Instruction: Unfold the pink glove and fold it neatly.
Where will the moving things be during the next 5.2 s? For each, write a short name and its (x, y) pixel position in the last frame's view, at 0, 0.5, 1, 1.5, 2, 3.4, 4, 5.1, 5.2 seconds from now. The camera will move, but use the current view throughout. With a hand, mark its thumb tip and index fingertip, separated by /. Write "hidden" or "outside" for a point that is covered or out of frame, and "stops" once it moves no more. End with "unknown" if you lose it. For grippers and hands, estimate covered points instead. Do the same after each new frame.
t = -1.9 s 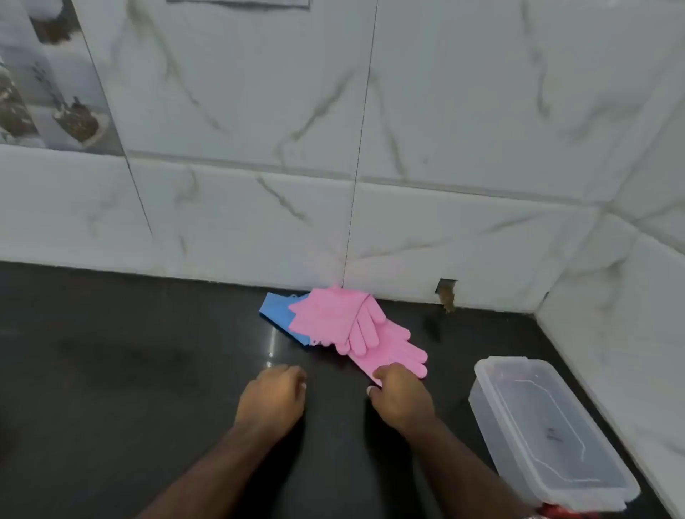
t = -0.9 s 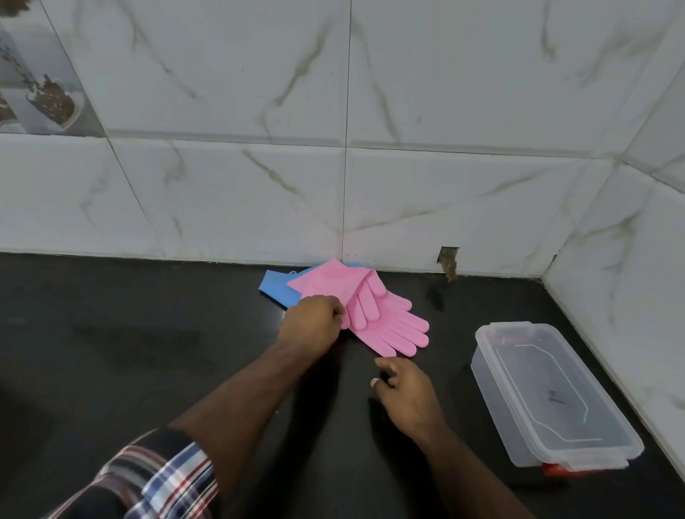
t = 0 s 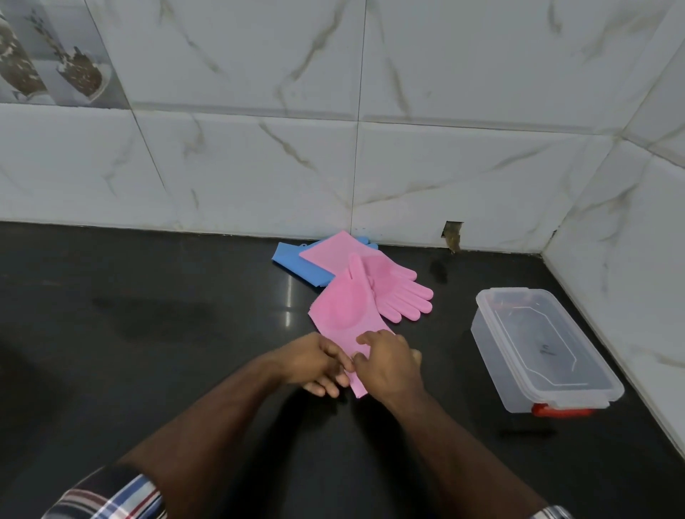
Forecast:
pink rubber glove: (347, 317) (358, 318) (373, 300) (337, 336) (350, 348) (355, 414) stops
pink rubber glove: (379, 274) (379, 274) (379, 274) (379, 274) (379, 274) (379, 274) (364, 298) (323, 311) (310, 315)
left hand: (331, 369)/(349, 371) (306, 334)/(318, 308) (325, 263)/(332, 250) (308, 310)/(299, 299) (297, 383)/(304, 359) (327, 374)/(332, 378) (345, 334)/(343, 332) (300, 277)/(329, 279) (277, 268)/(293, 255)
right hand: (361, 347)/(359, 332) (375, 367)/(356, 358) (428, 295)/(412, 285) (429, 298)/(409, 288) (418, 379)/(402, 361) (399, 349)/(394, 328) (370, 360)/(359, 347) (385, 315)/(390, 282) (383, 317)/(388, 286)

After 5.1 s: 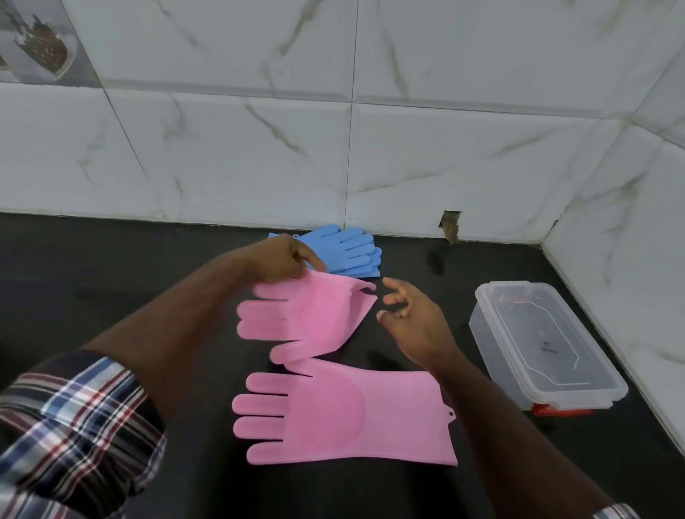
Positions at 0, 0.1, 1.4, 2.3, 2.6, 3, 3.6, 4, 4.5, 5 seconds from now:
pink rubber glove: (314, 312) (302, 315) (334, 323) (345, 323) (343, 326) (341, 411) (342, 379) (339, 350) (342, 345) (337, 362)
left hand: (291, 272)/(322, 274) (267, 262)/(284, 248) (271, 295)/(281, 281) (284, 279)/(285, 282) (277, 302)/(282, 301) (251, 364)/(253, 366) (256, 355)/(250, 339) (269, 366)/(276, 350) (269, 346)/(278, 339) (264, 391)/(272, 372)
right hand: (381, 312)/(386, 277) (379, 314)/(384, 281) (404, 346)/(402, 348) (396, 301)/(393, 301) (415, 328)/(409, 324) (413, 390)/(411, 375) (399, 351)/(404, 350) (398, 371)/(394, 361) (414, 364)/(407, 361) (399, 405)/(393, 383)

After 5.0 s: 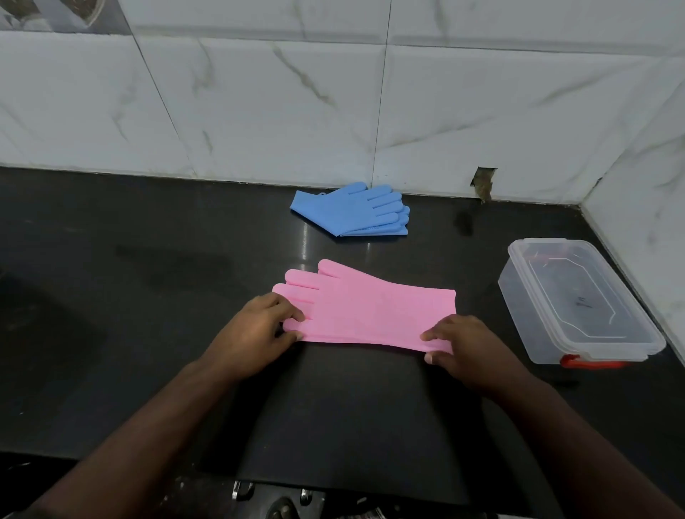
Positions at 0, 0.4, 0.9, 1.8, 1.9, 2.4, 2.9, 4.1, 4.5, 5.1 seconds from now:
pink rubber glove: (366, 330) (366, 330) (366, 330) (366, 330) (366, 330) (366, 330) (366, 330) (388, 313) (363, 313) (347, 334)
pink rubber glove: (366, 310) (366, 304) (370, 311) (380, 311) (380, 311) (381, 310) (382, 311) (387, 308) (362, 311) (353, 324)
left hand: (297, 334)/(304, 317) (294, 330)/(301, 328) (325, 309)/(333, 292) (381, 328)/(374, 281) (381, 329)/(374, 281) (381, 330)/(373, 281) (382, 331)/(374, 281) (374, 332)/(368, 282) (371, 333)/(362, 283) (350, 321)/(342, 276)
right hand: (425, 352)/(420, 333) (443, 325)/(431, 318) (452, 300)/(458, 294) (445, 331)/(445, 281) (444, 319)/(449, 274) (450, 292)/(456, 299) (446, 321)/(445, 296) (444, 307)/(441, 249) (337, 296)/(340, 234) (322, 302)/(327, 242)

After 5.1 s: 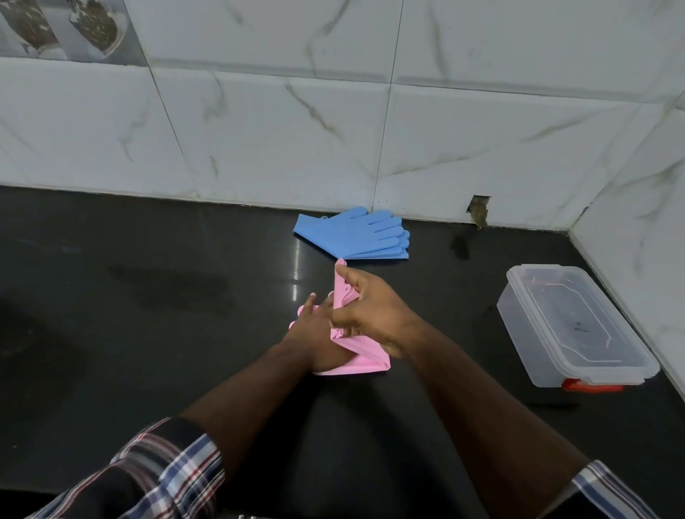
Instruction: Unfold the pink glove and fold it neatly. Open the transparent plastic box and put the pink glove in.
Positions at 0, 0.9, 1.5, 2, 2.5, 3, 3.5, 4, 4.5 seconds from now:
pink rubber glove: (364, 361) (337, 365) (333, 345) (332, 345) (343, 338) stops
pink rubber glove: (362, 349) (356, 318) (332, 330) (331, 331) (343, 328) stops
left hand: (358, 346)/(348, 300) (315, 318)/(320, 326) (292, 327)/(302, 318) (299, 328)/(297, 304) (338, 318)/(339, 287) (336, 332)/(321, 295) (339, 332)/(322, 293) (408, 324)/(396, 282) (508, 332)/(482, 290)
right hand: (334, 328)/(337, 268) (299, 338)/(310, 281) (362, 329)/(371, 303) (354, 333)/(369, 306) (357, 331)/(369, 301) (355, 334)/(366, 302) (355, 334)/(367, 302) (414, 322)/(417, 285) (545, 304)/(571, 284)

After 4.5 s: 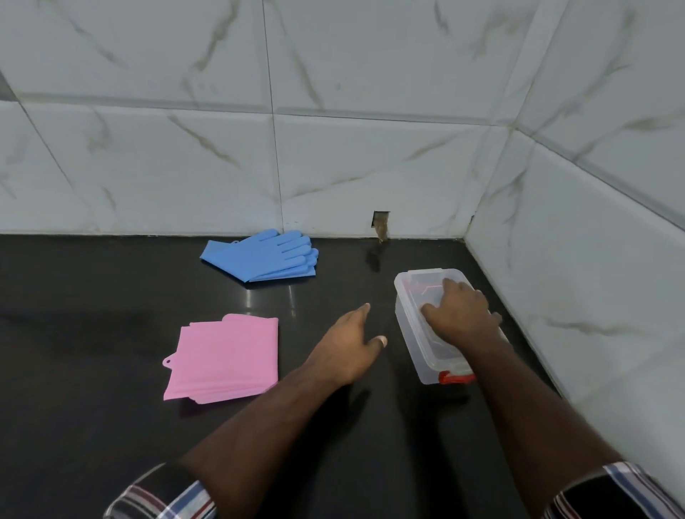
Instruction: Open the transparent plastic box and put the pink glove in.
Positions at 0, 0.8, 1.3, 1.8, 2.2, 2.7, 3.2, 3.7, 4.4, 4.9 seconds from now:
transparent plastic box with red latches: (439, 337) (326, 339) (326, 336) (324, 334) (323, 332) (330, 332) stops
transparent plastic lid: (447, 319) (326, 324) (326, 325) (325, 324) (327, 324) (340, 281) (408, 268) (420, 321) (428, 323) (428, 323)
left hand: (384, 335)/(365, 298) (289, 312)/(293, 295) (289, 309)/(294, 293) (290, 308)/(293, 293) (288, 304)/(291, 291) (302, 252)/(306, 244) (351, 288)/(361, 265) (352, 310)/(362, 294) (342, 306)/(350, 296) (246, 310)/(259, 304)
right hand: (421, 305)/(445, 284) (354, 286)/(354, 288) (356, 282)/(355, 292) (353, 281)/(354, 287) (355, 278)/(353, 283) (393, 229)/(381, 243) (443, 297)/(442, 289) (467, 347)/(458, 340) (356, 314)/(370, 294) (353, 298)/(358, 280)

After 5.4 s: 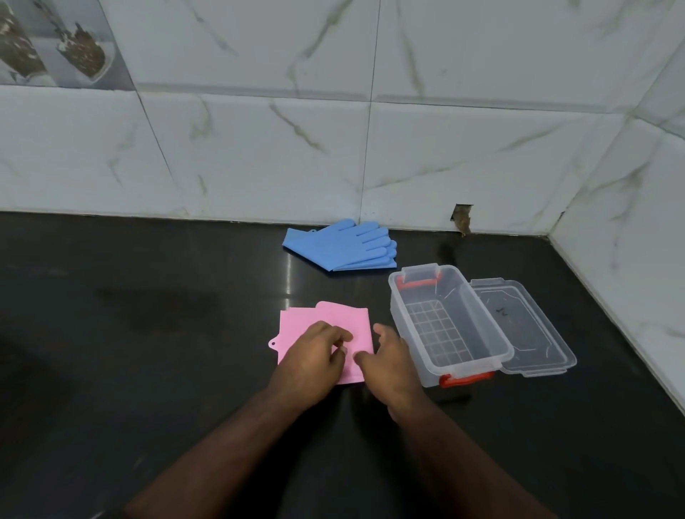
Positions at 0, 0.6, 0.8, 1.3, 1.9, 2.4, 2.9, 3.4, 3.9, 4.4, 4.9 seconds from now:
pink rubber glove: (326, 332) (313, 318) (329, 306) (367, 305) (406, 322) (445, 320) (469, 316) (460, 332) (468, 329) (463, 339) (468, 339)
pink rubber glove: (321, 324) (310, 314) (329, 302) (368, 315) (410, 330) (449, 328) (473, 319) (463, 334) (471, 332) (466, 343) (472, 342)
left hand: (341, 344)/(351, 333) (331, 331)/(331, 325) (313, 296)/(315, 296) (323, 258)/(331, 258) (358, 301)/(366, 301) (398, 313)/(390, 279) (436, 307)/(424, 280) (429, 311)/(429, 313) (429, 323)/(415, 308) (428, 352)/(421, 322) (444, 366)/(433, 328)
right hand: (356, 351)/(372, 322) (351, 323)/(368, 299) (355, 306)/(377, 278) (376, 288)/(372, 264) (410, 289)/(422, 263) (434, 311)/(430, 268) (454, 305)/(445, 264) (439, 313)/(433, 293) (461, 308)/(441, 285) (466, 359)/(442, 316) (456, 364)/(438, 317)

